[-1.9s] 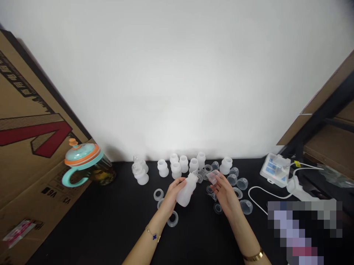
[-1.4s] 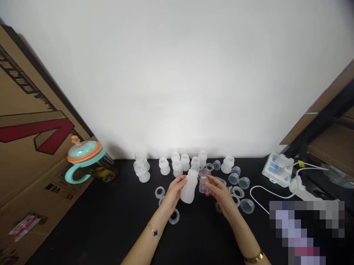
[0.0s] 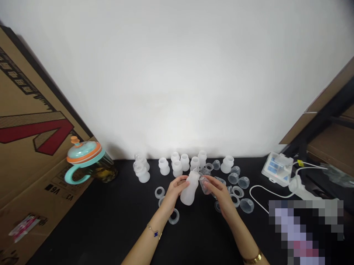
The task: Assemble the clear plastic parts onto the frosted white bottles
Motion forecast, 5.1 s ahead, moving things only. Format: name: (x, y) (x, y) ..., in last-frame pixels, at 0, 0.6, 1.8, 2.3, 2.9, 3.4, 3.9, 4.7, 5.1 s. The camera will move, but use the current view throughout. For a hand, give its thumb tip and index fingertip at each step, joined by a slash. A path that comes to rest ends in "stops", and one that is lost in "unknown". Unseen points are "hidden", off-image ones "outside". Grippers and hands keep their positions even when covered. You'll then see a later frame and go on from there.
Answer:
clear dome bottle cap: (205, 185) (215, 177) (208, 180) stops
left hand: (190, 181)/(190, 178) (193, 184)/(195, 184) (196, 186)/(196, 185) stops
right hand: (205, 181)/(203, 176) (222, 172)/(222, 174) (211, 178)/(213, 174) stops

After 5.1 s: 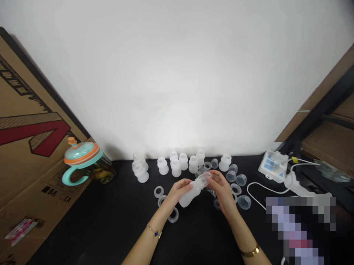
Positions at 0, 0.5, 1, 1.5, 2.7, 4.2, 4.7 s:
right hand: (208, 177)/(209, 173) (207, 177)/(209, 173) (207, 178)/(208, 174) (207, 178)/(207, 173) (206, 178)/(207, 174) (192, 196)/(202, 167) (192, 194)/(203, 168)

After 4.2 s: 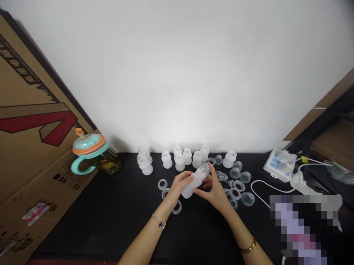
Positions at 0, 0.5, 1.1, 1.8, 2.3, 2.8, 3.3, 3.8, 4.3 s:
frosted white bottle with nipple collar: (192, 185) (195, 187) (197, 186) (198, 186) (199, 183) (194, 182) (195, 184) (195, 184) (129, 162)
clear dome bottle cap: (204, 172) (205, 172) (207, 173) (206, 173) (202, 169) (192, 167) (196, 167) (195, 166) (105, 158)
left hand: (195, 176)/(195, 176) (198, 179)/(197, 176) (198, 180)/(198, 177) (199, 180)/(199, 178) (203, 186)/(196, 169) (194, 176)/(192, 171) (197, 179)/(193, 173) (195, 178)/(193, 174) (122, 166)/(120, 163)
right hand: (196, 190)/(207, 162) (196, 189)/(207, 163) (197, 189)/(209, 165) (198, 188)/(208, 165) (199, 184)/(212, 162) (199, 184)/(200, 169) (200, 185)/(198, 174) (200, 183)/(198, 174) (202, 181)/(200, 173)

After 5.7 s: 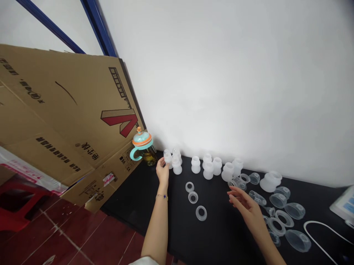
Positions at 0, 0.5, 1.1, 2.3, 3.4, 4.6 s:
clear silicone nipple: hidden hidden hidden hidden (240, 187) (234, 198)
left hand: (169, 162)/(165, 158) (169, 159)/(166, 154) (215, 188)/(217, 189) (218, 193)/(220, 194) (217, 191)/(220, 192) (225, 196)/(228, 196)
right hand: (232, 195)/(229, 188) (231, 194)/(229, 188) (228, 198)/(225, 192) (235, 192)/(235, 183) (240, 190)/(238, 183) (238, 192)/(236, 190)

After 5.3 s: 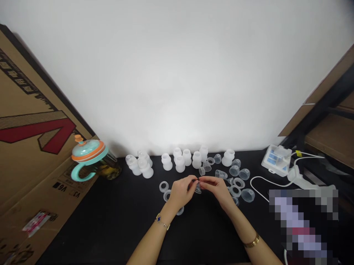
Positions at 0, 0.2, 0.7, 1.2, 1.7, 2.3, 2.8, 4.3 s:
clear silicone nipple: (198, 188) (199, 184) (197, 182) (198, 183) (196, 178) (192, 173) stops
left hand: (196, 182)/(197, 180) (200, 188)/(198, 178) (197, 184)/(198, 176) (200, 186)/(199, 177) (195, 180)/(195, 173) (193, 177)/(189, 171) stops
right hand: (200, 183)/(199, 179) (204, 179)/(203, 175) (201, 182)/(198, 180) (200, 183)/(196, 181) (203, 177)/(201, 177) (204, 177)/(201, 175) (202, 179)/(200, 172) (204, 176)/(206, 176)

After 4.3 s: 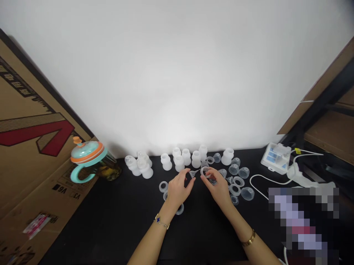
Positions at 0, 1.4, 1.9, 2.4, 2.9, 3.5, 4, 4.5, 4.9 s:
clear silicone nipple: (193, 174) (191, 175) (192, 175) (191, 175) (192, 177) (197, 179) stops
clear plastic collar ring: (206, 172) (206, 173) (208, 172) (206, 173) (206, 174) (200, 178) stops
left hand: (192, 178)/(190, 170) (192, 177)/(191, 170) (192, 178)/(191, 170) (193, 178)/(191, 170) (195, 180)/(192, 172) (198, 183)/(197, 173) (199, 184)/(198, 173) (201, 185)/(197, 173) (197, 181)/(195, 171)
right hand: (203, 175)/(206, 175) (204, 176)/(207, 167) (212, 168)/(203, 169) (208, 171)/(203, 169) (203, 179)/(204, 168) (199, 184)/(198, 172) (201, 186)/(197, 173) (202, 188)/(196, 174) (198, 183)/(197, 173)

